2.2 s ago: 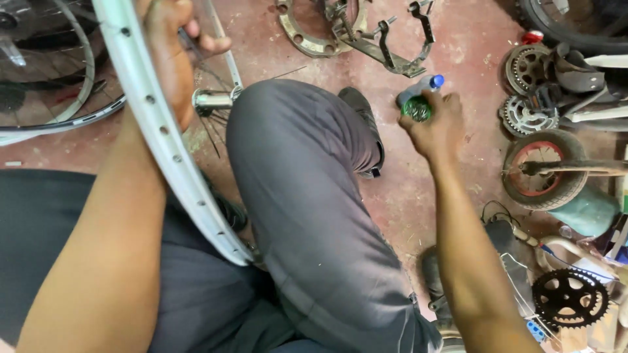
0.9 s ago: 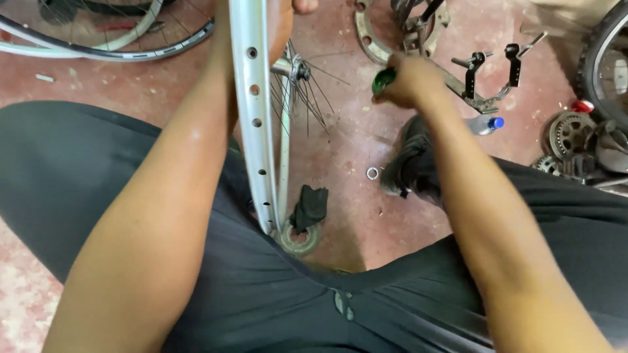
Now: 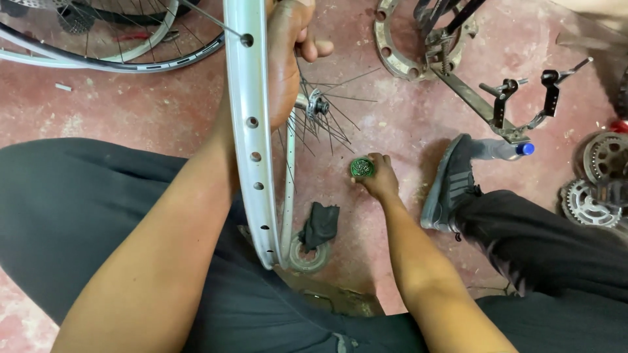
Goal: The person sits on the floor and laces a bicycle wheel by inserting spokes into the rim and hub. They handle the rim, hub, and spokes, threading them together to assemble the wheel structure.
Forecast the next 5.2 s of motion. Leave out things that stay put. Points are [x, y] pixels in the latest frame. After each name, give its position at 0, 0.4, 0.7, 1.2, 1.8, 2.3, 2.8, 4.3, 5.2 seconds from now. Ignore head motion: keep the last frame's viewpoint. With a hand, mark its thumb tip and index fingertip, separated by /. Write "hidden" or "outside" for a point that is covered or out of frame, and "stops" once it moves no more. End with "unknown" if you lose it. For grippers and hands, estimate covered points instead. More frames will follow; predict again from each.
silver bicycle rim: [250, 118] [253, 109] [248, 105] [261, 90] [275, 104] [304, 72] [316, 80] [310, 96] [312, 105]
wheel hub with spokes: [311, 103] [311, 99] [309, 91] [312, 84] [303, 95] [281, 95] [256, 95] [245, 131] [242, 137]
left hand: [304, 2]/[316, 2] [304, 3]/[311, 4] outside outside outside [324, 30]/outside outside/[318, 20] [300, 57]/[322, 82] [292, 67]/[316, 93]
right hand: [358, 182]/[369, 156] [359, 170]/[364, 165] [363, 168]/[364, 170] [361, 165]/[362, 166] [389, 151]/[385, 143] [411, 80]/[402, 97] [392, 69]/[397, 87] [358, 126]/[359, 124] [303, 155]/[292, 141]

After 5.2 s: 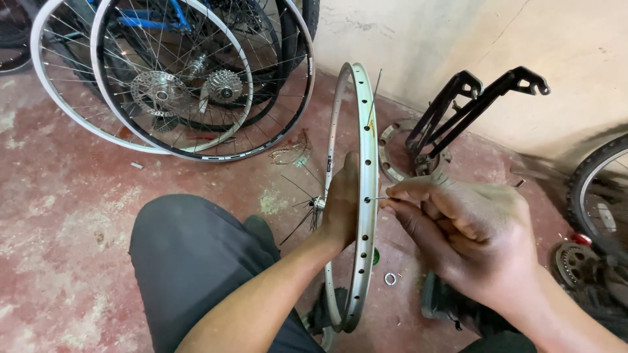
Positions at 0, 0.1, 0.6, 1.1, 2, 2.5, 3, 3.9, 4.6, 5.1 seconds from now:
left hand: [361, 164]/[368, 180] [387, 193]/[365, 175] [365, 164]/[370, 178] [353, 159]/[374, 175] [369, 166]/[374, 179] [382, 183]/[372, 181] [366, 163]/[371, 178] [410, 217]/[375, 177] [368, 169]/[376, 179] [362, 164]/[369, 183]
right hand: [398, 206]/[398, 197] [400, 207]/[399, 201] [400, 211]/[401, 206] [397, 216]/[401, 209] [378, 217]/[391, 192] [381, 220]/[395, 193] [384, 203]/[404, 212] [396, 212]/[398, 204] [385, 219]/[386, 204] [377, 208]/[401, 213]

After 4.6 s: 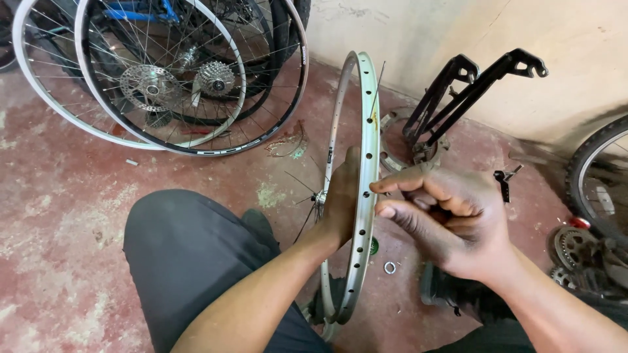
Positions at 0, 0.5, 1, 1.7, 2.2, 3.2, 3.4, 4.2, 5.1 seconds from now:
silver bicycle rim: [368, 179] [365, 177] [364, 186] [382, 197] [383, 201] [389, 204] [390, 204] stops
wheel hub with spokes: [320, 197] [319, 193] [320, 199] [329, 206] [330, 208] stops
left hand: [365, 159]/[374, 169] [358, 154]/[366, 174] [373, 179]/[366, 178] [378, 187]/[376, 199] [375, 188]/[376, 206] [384, 197]/[383, 202] [386, 200]/[383, 204] [387, 198]/[386, 202] [390, 208]/[385, 204]
right hand: [382, 211]/[382, 195] [373, 200]/[398, 204] [432, 146]/[421, 134] [439, 123]/[429, 113] [452, 105]/[447, 106] [433, 113]/[437, 116] [432, 113]/[435, 114] [430, 118]/[447, 126] [427, 124]/[448, 124]

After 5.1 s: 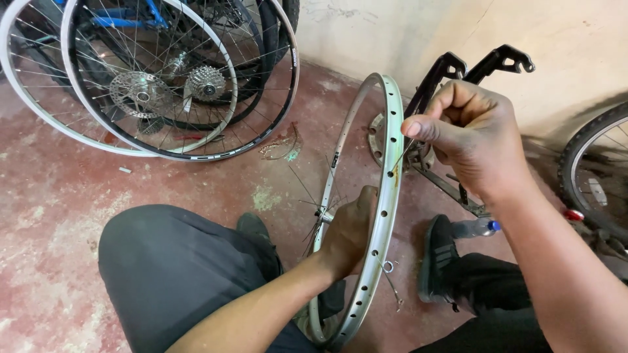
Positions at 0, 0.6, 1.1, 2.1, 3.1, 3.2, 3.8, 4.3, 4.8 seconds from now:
silver bicycle rim: [385, 210] [383, 208] [378, 201] [294, 192] [342, 200] [342, 210] [348, 204] stops
wheel hub with spokes: [325, 216] [324, 215] [323, 212] [340, 213] [300, 208] [301, 209] stops
left hand: [382, 210]/[377, 206] [379, 202]/[378, 203] [372, 189]/[372, 201] [336, 153]/[339, 144] [352, 177]/[351, 169] [332, 160]/[351, 183] [346, 167]/[355, 178] [343, 169]/[358, 180] [349, 169]/[354, 183]
right hand: [411, 126]/[433, 125] [413, 128]/[417, 121] [419, 113]/[445, 134] [370, 202]/[371, 196] [340, 197]/[370, 198] [336, 199]/[366, 199] [364, 207]/[363, 203] [346, 215]/[374, 198] [361, 200]/[373, 202]

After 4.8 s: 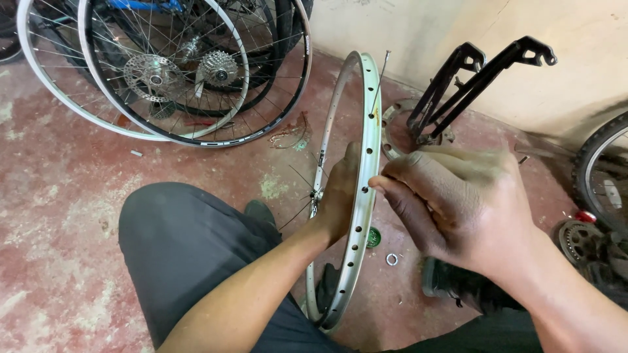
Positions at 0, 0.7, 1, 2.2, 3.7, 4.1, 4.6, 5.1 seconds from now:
silver bicycle rim: [364, 188] [348, 180] [345, 182] [345, 183] [354, 183] [354, 182] [361, 184] [363, 183]
wheel hub with spokes: [316, 196] [308, 190] stops
handful of spoke nipples: hidden [426, 155] [423, 151] [417, 151] [408, 151] [409, 147] hidden hidden
left hand: [365, 153]/[369, 169] [338, 133]/[358, 147] [356, 153]/[359, 141] [357, 155]/[359, 143] [344, 140]/[356, 157] [346, 142]/[357, 159] [348, 145]/[355, 164] [350, 145]/[357, 165]
right hand: [382, 178]/[394, 180] [432, 147]/[415, 137] [426, 159]/[410, 134] [425, 158]/[401, 137] [420, 154]/[412, 141] [425, 156]/[409, 136] [409, 169]/[403, 165] [403, 178]/[396, 166]

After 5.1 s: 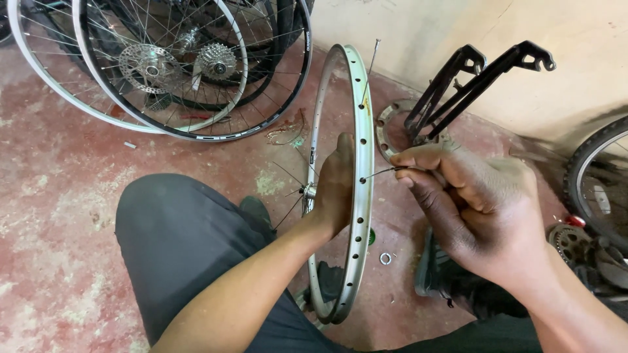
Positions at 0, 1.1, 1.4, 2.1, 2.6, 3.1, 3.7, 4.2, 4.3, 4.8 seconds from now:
silver bicycle rim: [363, 181] [364, 183] [365, 183] [365, 184] [368, 184] [369, 184] [337, 170] [312, 169] stops
wheel hub with spokes: [307, 190] [308, 191] [308, 193] [310, 192] [310, 191] [310, 191] [347, 201] [348, 195] stops
left hand: [352, 142]/[357, 163] [372, 154]/[359, 160] [371, 156]/[362, 157] [357, 143]/[362, 160] [387, 165]/[365, 160] [392, 164]/[367, 159] [357, 141]/[361, 135] [346, 127]/[350, 124] stops
right hand: [409, 176]/[403, 164] [390, 176]/[398, 174] [372, 191]/[413, 184] [377, 177]/[414, 188] [388, 167]/[420, 207] [380, 170]/[419, 201] [398, 143]/[418, 168] [376, 197]/[376, 188] [371, 195]/[373, 181] [382, 171]/[376, 162]

